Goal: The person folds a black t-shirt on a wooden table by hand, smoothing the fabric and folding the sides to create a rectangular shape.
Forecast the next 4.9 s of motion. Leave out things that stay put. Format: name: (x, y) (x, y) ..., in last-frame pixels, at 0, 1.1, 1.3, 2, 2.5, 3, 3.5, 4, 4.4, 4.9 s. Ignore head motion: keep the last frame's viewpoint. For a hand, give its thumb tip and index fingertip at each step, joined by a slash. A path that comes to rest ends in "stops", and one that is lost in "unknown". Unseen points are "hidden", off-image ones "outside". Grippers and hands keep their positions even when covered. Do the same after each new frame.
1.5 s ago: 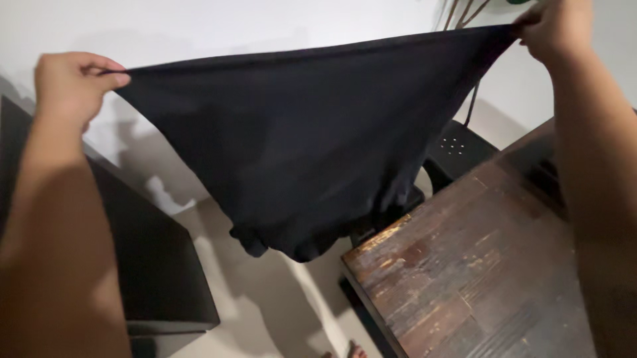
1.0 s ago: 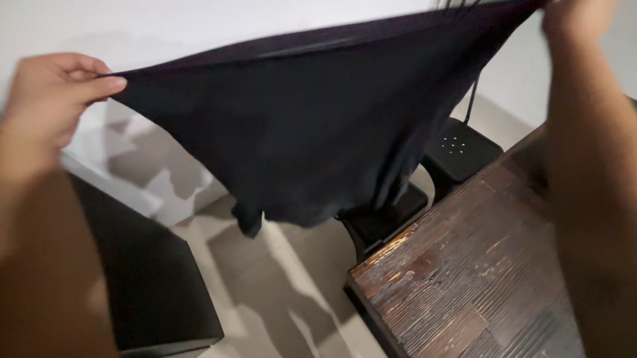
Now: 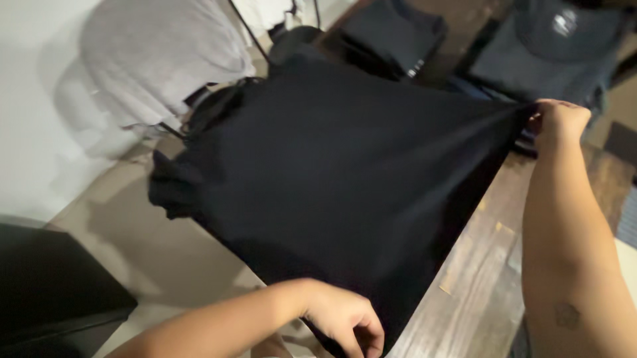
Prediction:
black t-shirt: (333, 184) (371, 222) (364, 220) (358, 239) (356, 239) (357, 243) (354, 242) (363, 212) (372, 208) (372, 209)
left hand: outside (386, 299)/(392, 281) (326, 262)/(337, 230) (272, 235)/(282, 207) (233, 184)/(218, 177) (202, 208)/(185, 207) (168, 251)/(177, 247) (248, 127)/(255, 135) (273, 114)/(280, 120) (271, 114)/(274, 121)
right hand: (542, 104)/(540, 100) (400, 283)/(421, 258) (392, 335)/(423, 318) (365, 354)/(394, 344) outside outside outside outside outside/(505, 356) (491, 325)/(486, 321)

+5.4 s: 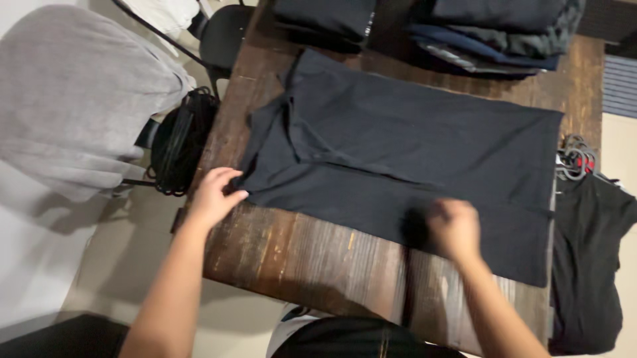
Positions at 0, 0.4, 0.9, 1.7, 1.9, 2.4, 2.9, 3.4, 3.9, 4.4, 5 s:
black t-shirt: (408, 167) (397, 163) (378, 169) (364, 165) (369, 167) (376, 165) (380, 165) (374, 170) (362, 167) (354, 166) (354, 168)
left hand: (241, 189)/(237, 174) (245, 167)/(244, 166) (240, 188)/(237, 181) (216, 200)/(219, 188) (216, 203)/(217, 184) (232, 187)/(229, 181) (225, 185)/(225, 176) (224, 187)/(222, 177) (222, 186)/(221, 182) (219, 198)/(218, 186) (212, 185)/(213, 171)
right hand: (438, 217)/(443, 205) (372, 232)/(367, 219) (361, 239)/(360, 227) (370, 244)/(366, 229) (367, 238)/(365, 228) (332, 238)/(331, 230) (394, 261)/(397, 258) (342, 238)/(346, 236) (295, 184)/(299, 180) (271, 131)/(281, 118) (313, 108)/(311, 95)

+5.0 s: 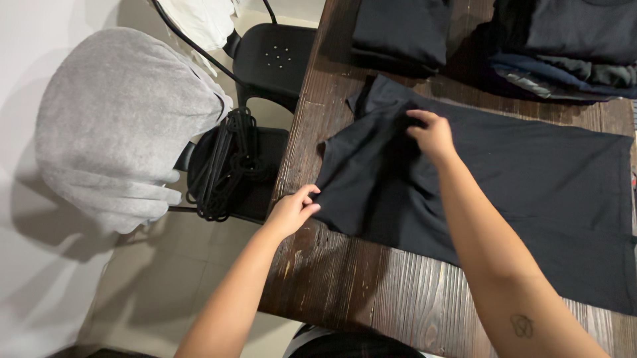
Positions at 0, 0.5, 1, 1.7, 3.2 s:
left hand: (316, 208)/(315, 193) (312, 210)/(314, 192) (310, 215)/(315, 199) (307, 214)/(304, 198) (297, 213)/(292, 205)
right hand: (414, 128)/(412, 115) (414, 247)/(413, 239) (448, 265)/(446, 256) (626, 287)/outside outside

